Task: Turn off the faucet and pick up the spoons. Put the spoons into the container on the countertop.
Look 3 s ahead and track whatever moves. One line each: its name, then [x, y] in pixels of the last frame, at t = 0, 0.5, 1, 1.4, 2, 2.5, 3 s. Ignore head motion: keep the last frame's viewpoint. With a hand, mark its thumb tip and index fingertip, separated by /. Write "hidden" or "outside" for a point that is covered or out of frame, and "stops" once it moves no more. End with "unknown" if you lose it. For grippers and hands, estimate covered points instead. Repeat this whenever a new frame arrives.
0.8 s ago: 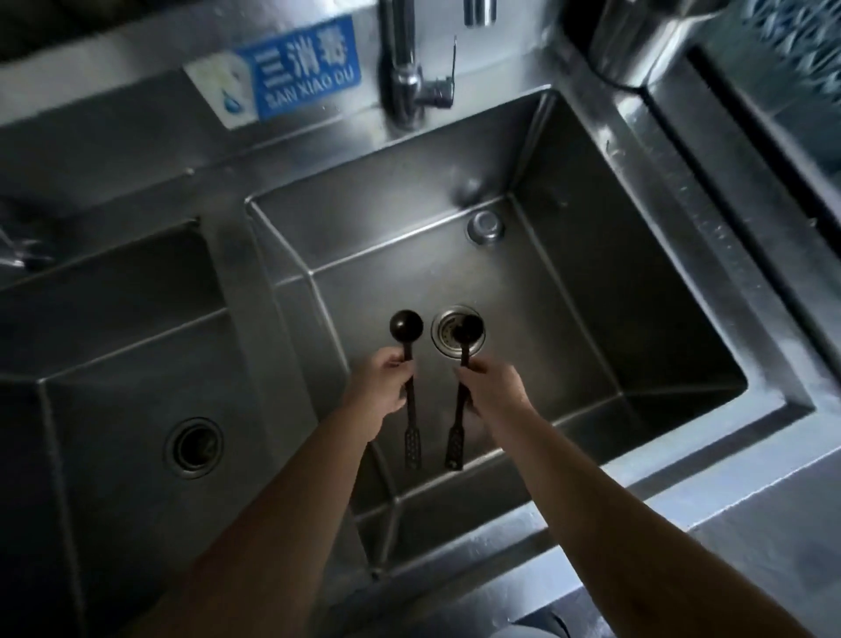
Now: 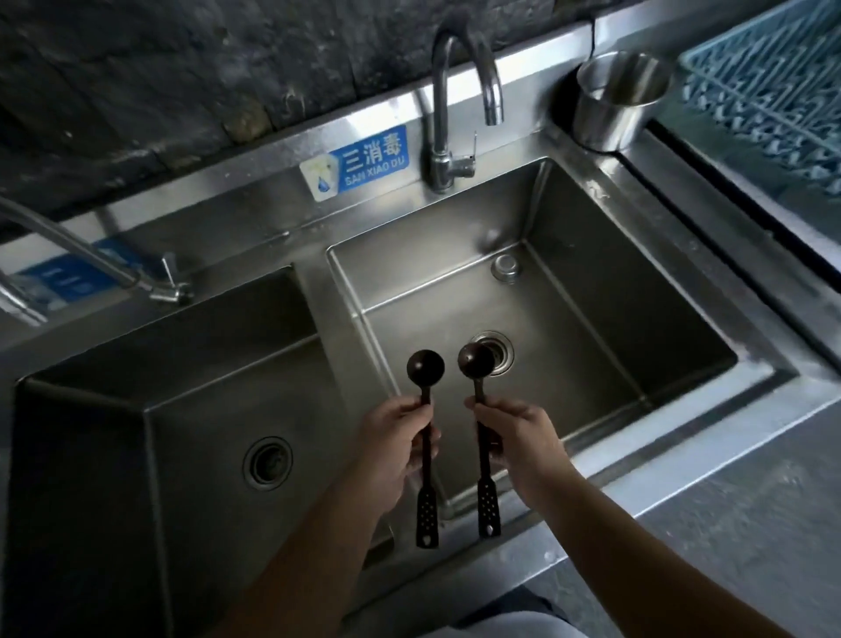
dark long-handled measuring spoon: [426, 447] outside outside hidden hidden hidden hidden
dark long-handled measuring spoon: [482, 439] outside outside hidden hidden hidden hidden
left hand: [432, 413]/[433, 410] outside outside unknown
right hand: [471, 411]/[461, 410] outside outside unknown

